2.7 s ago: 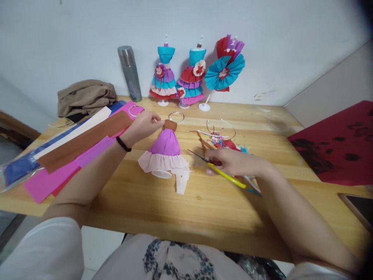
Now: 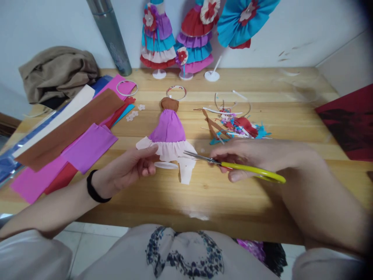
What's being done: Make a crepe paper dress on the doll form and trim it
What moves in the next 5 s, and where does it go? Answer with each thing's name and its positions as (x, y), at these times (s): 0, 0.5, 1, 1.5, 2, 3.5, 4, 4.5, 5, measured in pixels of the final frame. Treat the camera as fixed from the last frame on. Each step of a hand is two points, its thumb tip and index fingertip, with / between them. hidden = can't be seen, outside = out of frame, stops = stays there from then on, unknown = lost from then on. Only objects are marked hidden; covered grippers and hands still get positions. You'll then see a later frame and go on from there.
doll form in brown, purple and pale pink paper dress: (168, 131) (169, 130) (168, 128) (169, 131) (169, 130) (167, 130) (169, 130) (172, 125) (167, 94)
scissors with yellow and red handles: (227, 165) (208, 164) stops
left hand: (162, 147)/(159, 153) (165, 153)/(158, 155) (163, 149)/(157, 152) (169, 149)/(177, 157) (174, 144)/(183, 155) (174, 154)/(183, 160) (178, 156)/(177, 172) (178, 161)/(184, 170) (169, 137)/(165, 140)
right hand: (220, 177)/(221, 170) (212, 162)/(216, 160) (183, 151)/(174, 139) (188, 145)/(182, 150) (188, 146)/(182, 149) (195, 110)/(192, 108) (166, 93)/(169, 91) (162, 72)/(166, 69) outside

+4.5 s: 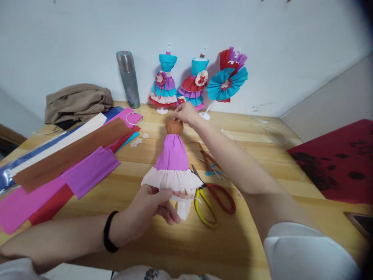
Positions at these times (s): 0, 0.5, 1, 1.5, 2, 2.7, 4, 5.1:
doll form in brown, purple and pale pink paper dress: (173, 154) (172, 131) (170, 124) (172, 124) (172, 119) (172, 117) (178, 121) (180, 126)
long pale pink crepe paper strip: (184, 208) (181, 201) stops
left hand: (181, 191)/(184, 201) (171, 166)/(167, 168) (170, 156)/(165, 156) (168, 151)/(164, 160) (166, 151)/(168, 156) (160, 150)/(163, 151) (162, 150)/(162, 152) (167, 153)/(165, 152)
right hand: (167, 111)/(170, 108) (182, 69)/(179, 74) (183, 55)/(180, 62) (184, 55)/(184, 60) (181, 53)/(182, 62) (188, 52)/(186, 60) (184, 52)/(190, 66) (203, 92)/(206, 90)

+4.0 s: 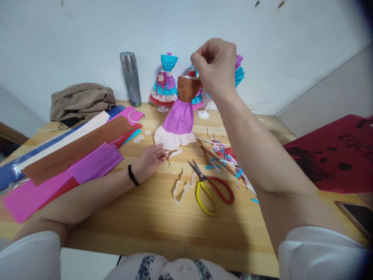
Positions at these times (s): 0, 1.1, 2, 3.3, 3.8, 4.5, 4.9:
scissors with yellow and red handles: (208, 186) (208, 186) (207, 188) hidden (207, 158) (205, 155) (221, 153)
left hand: (164, 145)/(164, 147) (169, 148)/(168, 147) (173, 152)/(172, 151) (173, 151)/(171, 150) (171, 147)/(167, 147) (170, 147)/(167, 147) (171, 147)/(170, 148)
right hand: (186, 51)/(192, 65) (203, 87)/(206, 85) (208, 191)/(202, 171) unknown

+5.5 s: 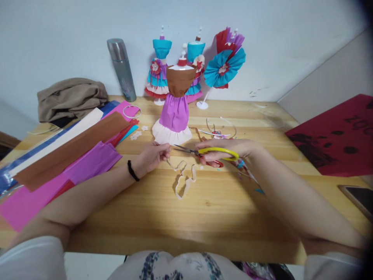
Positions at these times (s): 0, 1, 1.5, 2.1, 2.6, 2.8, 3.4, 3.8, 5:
scissors with yellow and red handles: (206, 154) (245, 150) (252, 146) (250, 144) (213, 155) (202, 147) stops
right hand: (202, 160)/(203, 164) (230, 145)/(241, 160) (235, 136)/(241, 150) (236, 131)/(238, 148) (205, 166)/(203, 165) (196, 158)/(196, 156) (191, 155)/(197, 153) (190, 154)/(197, 153) (195, 157)/(194, 152)

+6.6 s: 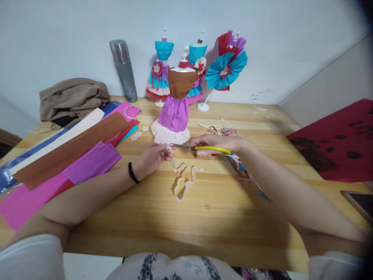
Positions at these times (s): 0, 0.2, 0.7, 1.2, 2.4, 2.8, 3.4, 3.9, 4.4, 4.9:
scissors with yellow and red handles: (202, 149) (200, 148) (203, 149) (200, 148) (201, 148) (200, 148) (201, 147) (207, 149) (212, 149) (200, 146)
right hand: (194, 156)/(195, 155) (193, 157)/(196, 155) (195, 156)/(198, 157) (192, 157)/(193, 156) (194, 156)/(196, 156) (192, 156)/(197, 155) (193, 155)/(196, 155) (200, 153)/(198, 157) (204, 153)/(204, 157) (191, 152)/(195, 155)

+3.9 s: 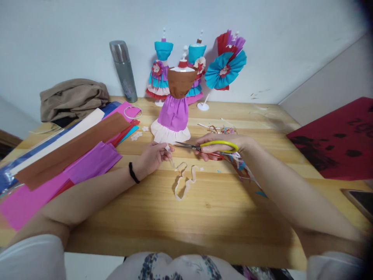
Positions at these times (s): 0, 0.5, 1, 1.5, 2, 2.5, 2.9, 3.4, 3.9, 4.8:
scissors with yellow and red handles: (207, 149) (212, 149) (200, 146) (203, 148) (197, 146) (197, 147) stops
right hand: (200, 153)/(198, 157) (204, 152)/(204, 156) (191, 151)/(195, 155) (194, 154)/(199, 157) (188, 153)/(192, 155) (189, 157)/(193, 155) (188, 156)/(193, 155) stops

